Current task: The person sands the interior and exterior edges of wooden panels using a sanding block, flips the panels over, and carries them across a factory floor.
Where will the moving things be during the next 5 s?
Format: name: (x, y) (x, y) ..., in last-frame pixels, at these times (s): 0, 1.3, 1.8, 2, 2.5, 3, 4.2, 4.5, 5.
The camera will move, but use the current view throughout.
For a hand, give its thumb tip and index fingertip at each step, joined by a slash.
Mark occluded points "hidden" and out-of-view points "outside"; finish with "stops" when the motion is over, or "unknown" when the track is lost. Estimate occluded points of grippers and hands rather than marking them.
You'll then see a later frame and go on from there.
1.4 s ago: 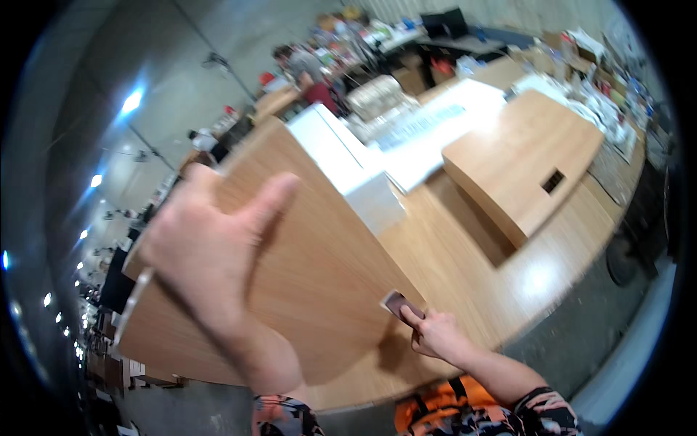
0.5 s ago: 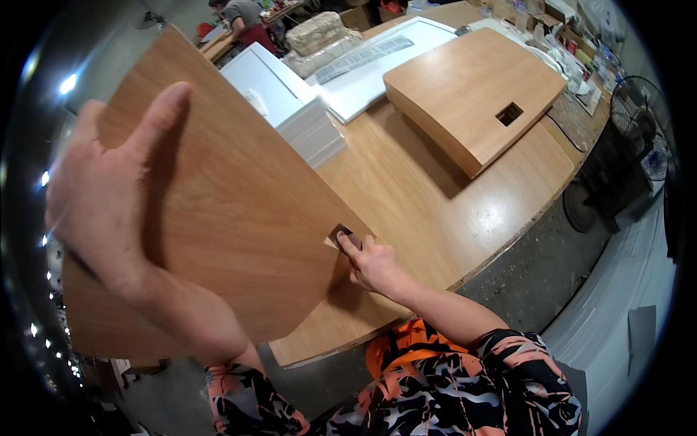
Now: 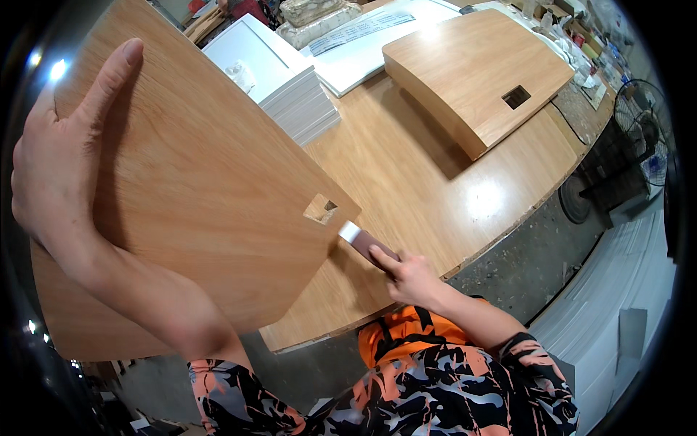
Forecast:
wooden panel with rectangular cutout: (180, 202) (208, 219) (197, 215) (182, 217) (225, 209) (267, 223) (260, 243) stops
brown sanding block with white ends: (369, 247) hidden hidden hidden (447, 199) stops
right hand: (387, 278)/(372, 250) (255, 129)/(269, 94) (256, 136)/(266, 97) (264, 114)/(274, 89) (354, 133)/(341, 137) (355, 190)/(362, 193) (391, 270)/(392, 257) (392, 277)/(393, 264) (399, 262)/(401, 245)

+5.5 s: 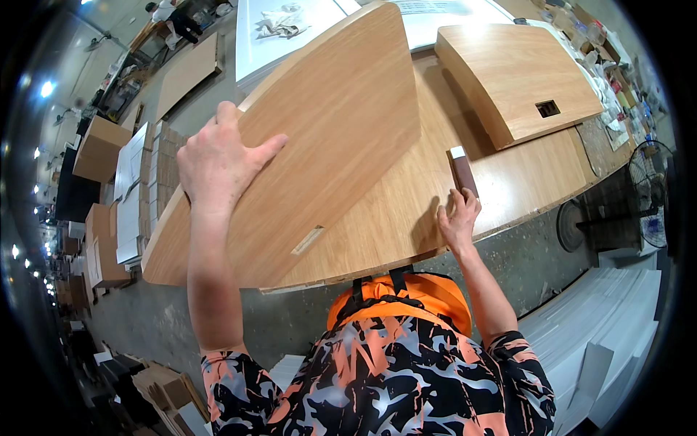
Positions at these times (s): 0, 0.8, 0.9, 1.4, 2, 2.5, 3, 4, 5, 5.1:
wooden panel with rectangular cutout: (296, 169) (328, 175) (321, 165) (174, 65) (254, 172) (296, 177) (305, 182) stops
brown sanding block with white ends: (464, 174) (464, 174) (464, 174) (464, 174) (464, 174) (464, 174) (464, 174) (399, 158) (371, 130) (365, 125)
left hand: (277, 140)/(228, 128) (319, 158)/(269, 137) (308, 164)/(247, 143) (123, 246)/(114, 214) (255, 227)/(274, 213) (278, 284)/(251, 264) (289, 189)/(280, 125) (303, 173)/(294, 129) (300, 164)/(299, 133) (298, 160)/(297, 132)
right hand: (444, 210)/(454, 191) (370, 209)/(361, 205) (370, 194)/(348, 194) (400, 12)/(386, 15) (224, 170)/(258, 121) (239, 212)/(240, 177) (415, 187)/(414, 166) (417, 198)/(414, 163) (379, 163)/(368, 131) (374, 158)/(365, 126)

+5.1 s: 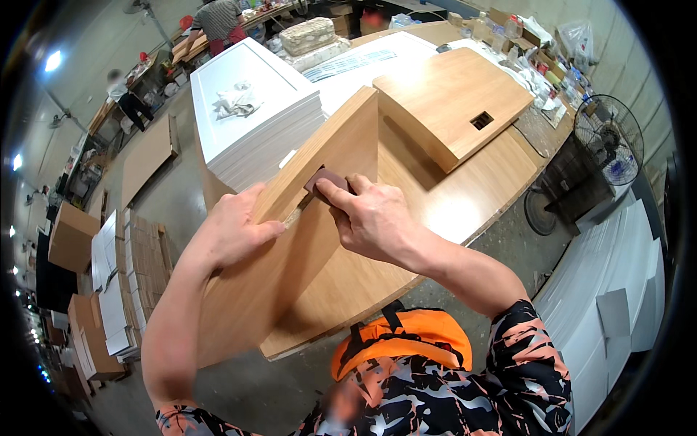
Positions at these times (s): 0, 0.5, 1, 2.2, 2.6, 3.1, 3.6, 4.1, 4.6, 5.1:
wooden panel with rectangular cutout: (289, 245) (291, 245) (300, 243) (296, 245) (296, 246) (304, 235) (304, 237) (297, 243) stops
brown sanding block with white ends: (330, 185) (342, 194) (331, 183) (342, 201) (329, 191) (338, 204) (336, 202) (321, 213) (328, 224) (314, 208)
left hand: (280, 227)/(272, 203) (281, 235)/(272, 208) (285, 234)/(275, 209) (282, 235)/(272, 212) (284, 237)/(271, 211) (281, 237)/(268, 212) (284, 241)/(267, 219) (283, 238)/(270, 213) (285, 238)/(273, 213) (287, 232)/(266, 200)
right hand: (343, 212)/(328, 186) (358, 217)/(338, 192) (337, 214)/(321, 190) (359, 223)/(338, 198) (337, 217)/(313, 188) (349, 242)/(334, 207) (343, 244)/(328, 208) (320, 255)/(307, 212) (341, 266)/(327, 226) (324, 235)/(307, 220)

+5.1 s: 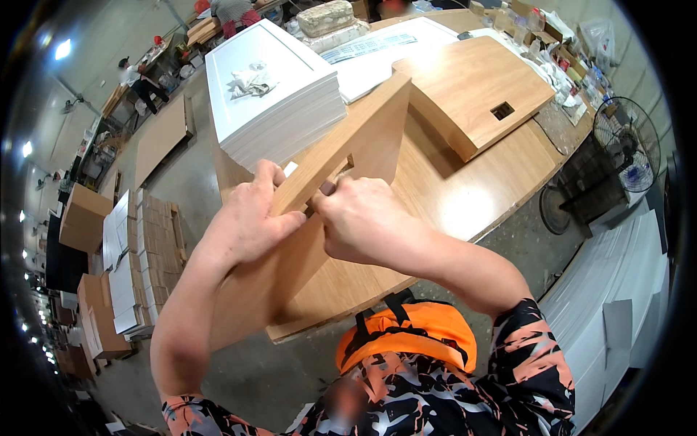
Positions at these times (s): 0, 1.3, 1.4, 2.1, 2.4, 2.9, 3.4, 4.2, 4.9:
wooden panel with rectangular cutout: (305, 229) (303, 228) (302, 228) (306, 223) (310, 230) (304, 226) (304, 223) (372, 250) (342, 281)
brown sanding block with white ends: (325, 190) (341, 192) (341, 195) (324, 202) (345, 185) (341, 199) (428, 212) (454, 209) (454, 209)
left hand: (297, 214)/(277, 181) (292, 214)/(272, 187) (292, 215)/(272, 188) (295, 217)/(275, 189) (298, 219)/(276, 191) (291, 218)/(270, 189) (288, 214)/(266, 185) (368, 318)/(338, 279) (264, 356)/(275, 352)
right hand: (335, 218)/(318, 202) (355, 229)/(342, 191) (359, 233)/(346, 196) (337, 247)/(327, 212) (353, 225)/(340, 192) (356, 233)/(339, 194) (433, 237)/(428, 215) (418, 196)/(433, 161) (419, 233)/(426, 205)

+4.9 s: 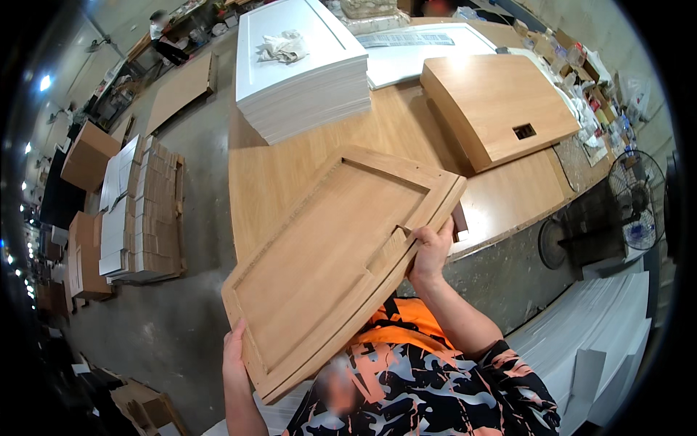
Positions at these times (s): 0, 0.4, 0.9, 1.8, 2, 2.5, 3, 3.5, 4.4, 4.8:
wooden panel with rectangular cutout: (332, 262) (279, 258) (262, 239) (299, 221) (304, 214) (323, 212) (375, 230) (321, 226) (366, 206) (365, 227)
brown sanding block with white ends: (460, 220) (460, 220) (460, 220) hidden hidden hidden hidden hidden (451, 204) (448, 216)
left hand: (238, 319)/(250, 317) (198, 303)/(191, 301) (175, 299)/(163, 291) (171, 299)/(160, 292) (191, 293)/(183, 286) (154, 297)/(122, 279) (345, 273)/(353, 177) (392, 196)/(398, 159) (348, 208)/(355, 158) (349, 224)/(357, 175)
right hand: (419, 232)/(432, 206) (372, 272)/(375, 258) (366, 277)/(370, 271) (455, 132)/(433, 130) (446, 123)/(429, 146) (461, 134)/(438, 140) (479, 174)/(462, 164) (456, 211)/(459, 200) (442, 231)/(443, 207) (439, 243)/(442, 217)

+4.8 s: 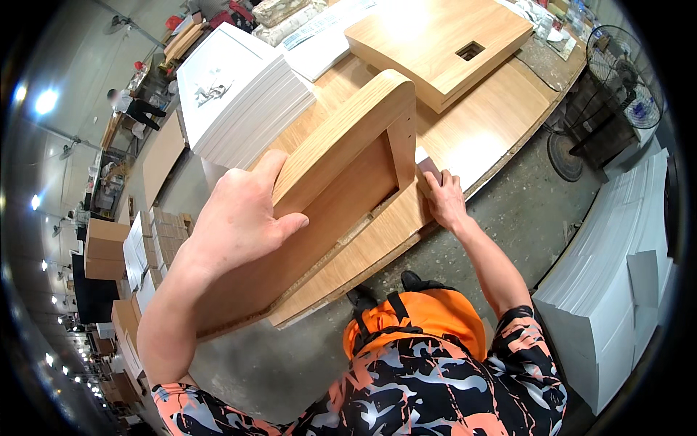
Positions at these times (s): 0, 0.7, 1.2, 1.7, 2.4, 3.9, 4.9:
wooden panel with rectangular cutout: (310, 218) (346, 213) (339, 213) (339, 210) (334, 208) (335, 203) (338, 209)
brown sanding block with white ends: (429, 170) (411, 249) (389, 225) (384, 225) (383, 224) (392, 224) (396, 220)
left hand: (294, 221)/(281, 173) (331, 201)/(314, 157) (329, 191)/(315, 147) (321, 179)/(310, 137) stops
right hand: (435, 200)/(427, 173) (420, 276)/(409, 254) (392, 247)/(383, 221) (376, 255)/(372, 224) (376, 253)/(372, 222) (396, 248)/(385, 223) (396, 241)/(386, 218)

